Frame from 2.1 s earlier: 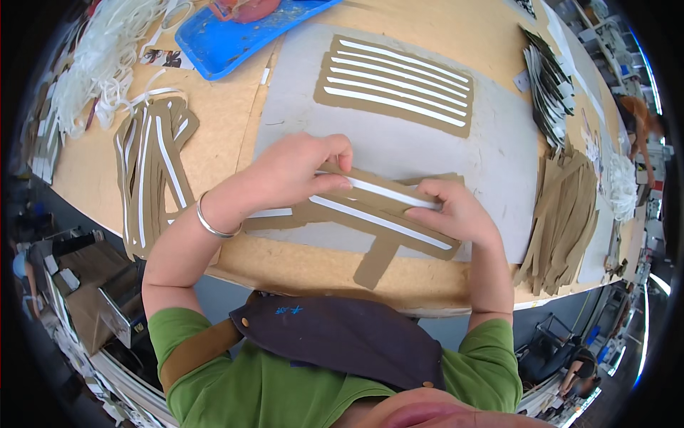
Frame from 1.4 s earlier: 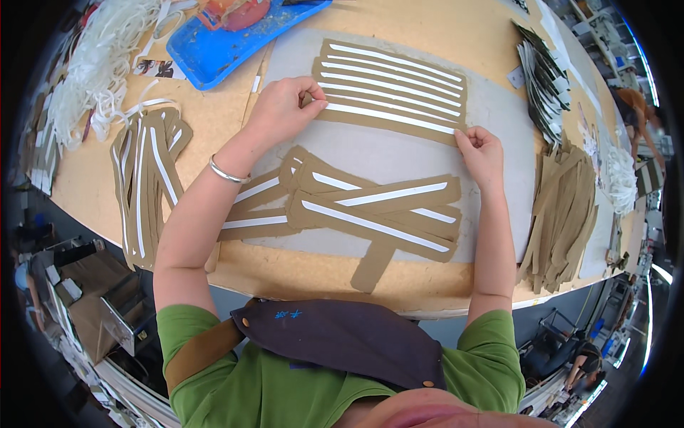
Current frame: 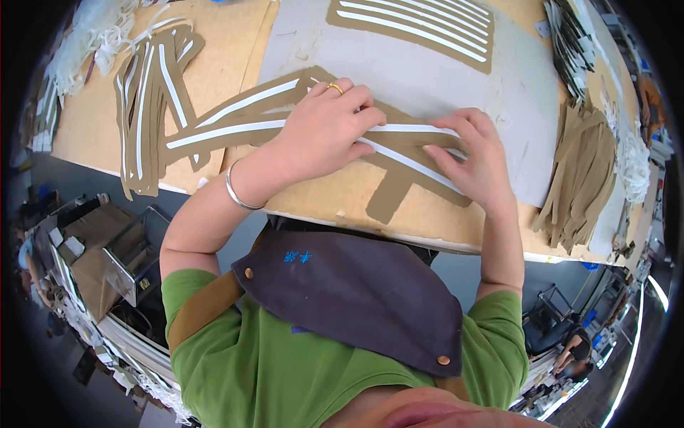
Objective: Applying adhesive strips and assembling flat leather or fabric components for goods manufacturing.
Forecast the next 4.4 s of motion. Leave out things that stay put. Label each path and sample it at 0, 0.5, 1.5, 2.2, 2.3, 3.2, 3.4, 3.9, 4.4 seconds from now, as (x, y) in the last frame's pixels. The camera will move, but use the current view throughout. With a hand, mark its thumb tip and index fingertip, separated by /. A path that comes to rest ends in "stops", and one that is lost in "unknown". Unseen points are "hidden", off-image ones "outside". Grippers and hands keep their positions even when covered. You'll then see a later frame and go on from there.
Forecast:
tan strip with white tape: (401, 128) (399, 133) (414, 71) (414, 47) (414, 47) (412, 45) (417, 42) (413, 34) (413, 34)
tan strip with white tape: (402, 159) (402, 159) (402, 159) (402, 159) (402, 159) (402, 159) (402, 159) (408, 173) (418, 54)
left hand: (364, 145)/(373, 126) (374, 151)/(372, 137) (370, 51)/(361, 44) (351, 26)/(339, 16) (352, 26)/(338, 16) (345, 21)/(334, 11) (364, 27)/(361, 11) (413, 189)/(432, 160) (360, 37)/(355, 36)
right hand: (433, 146)/(440, 125) (420, 142)/(429, 128) (460, 89)/(458, 83) (481, 72)/(484, 71) (482, 72)/(484, 72) (482, 76)/(485, 71) (479, 80)/(490, 65) (428, 186)/(438, 181) (480, 74)/(485, 70)

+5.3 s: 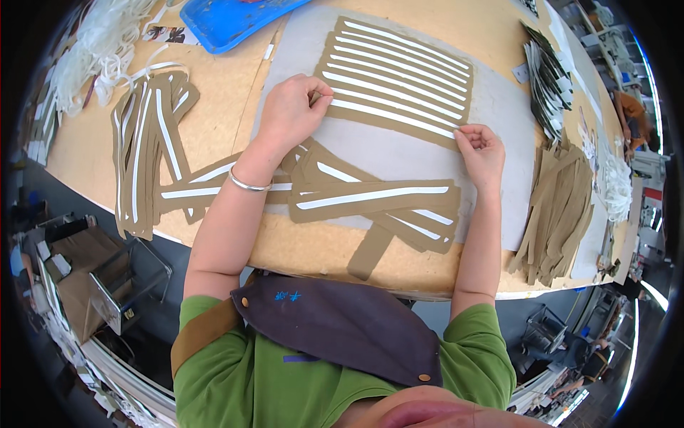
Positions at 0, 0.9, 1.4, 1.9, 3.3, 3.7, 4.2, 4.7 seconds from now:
tan strip with white tape: (373, 195) (389, 196) (399, 200) (394, 160) (391, 127) stops
tan strip with white tape: hidden hidden hidden (374, 202) (374, 202) (374, 202) (370, 207) (378, 241)
tan strip with white tape: hidden hidden hidden hidden (393, 168) (393, 168) (387, 173) (374, 205)
left hand: (327, 99)/(326, 95) (371, 206)/(375, 196) (377, 204)/(382, 198) (365, 142)/(360, 134) (335, 105)/(320, 97) (336, 106)/(320, 95) (352, 197)/(352, 178) (364, 251)/(367, 238)
right hand: (456, 132)/(460, 131) (405, 204)/(411, 194) (396, 205)/(401, 194) (437, 172)/(440, 160) (459, 143)/(462, 141) (457, 142)/(462, 140) (405, 204)/(409, 182) (394, 242)/(395, 233)

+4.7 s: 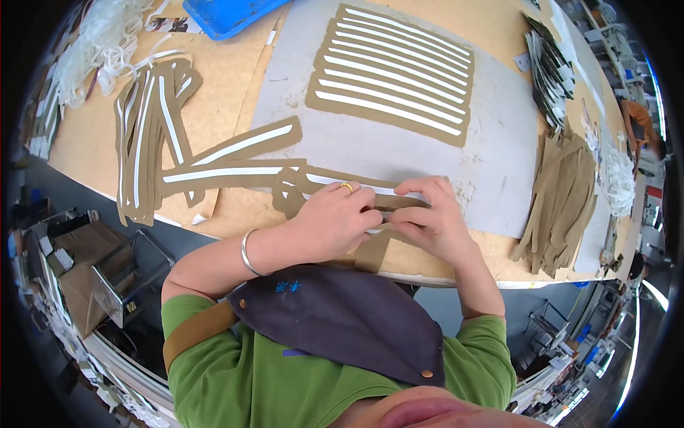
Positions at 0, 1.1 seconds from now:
tan strip with white tape: (376, 189) (417, 198)
left hand: (367, 235)/(369, 220) (324, 110)/(320, 98)
right hand: (397, 225)/(397, 215) (459, 137)/(462, 131)

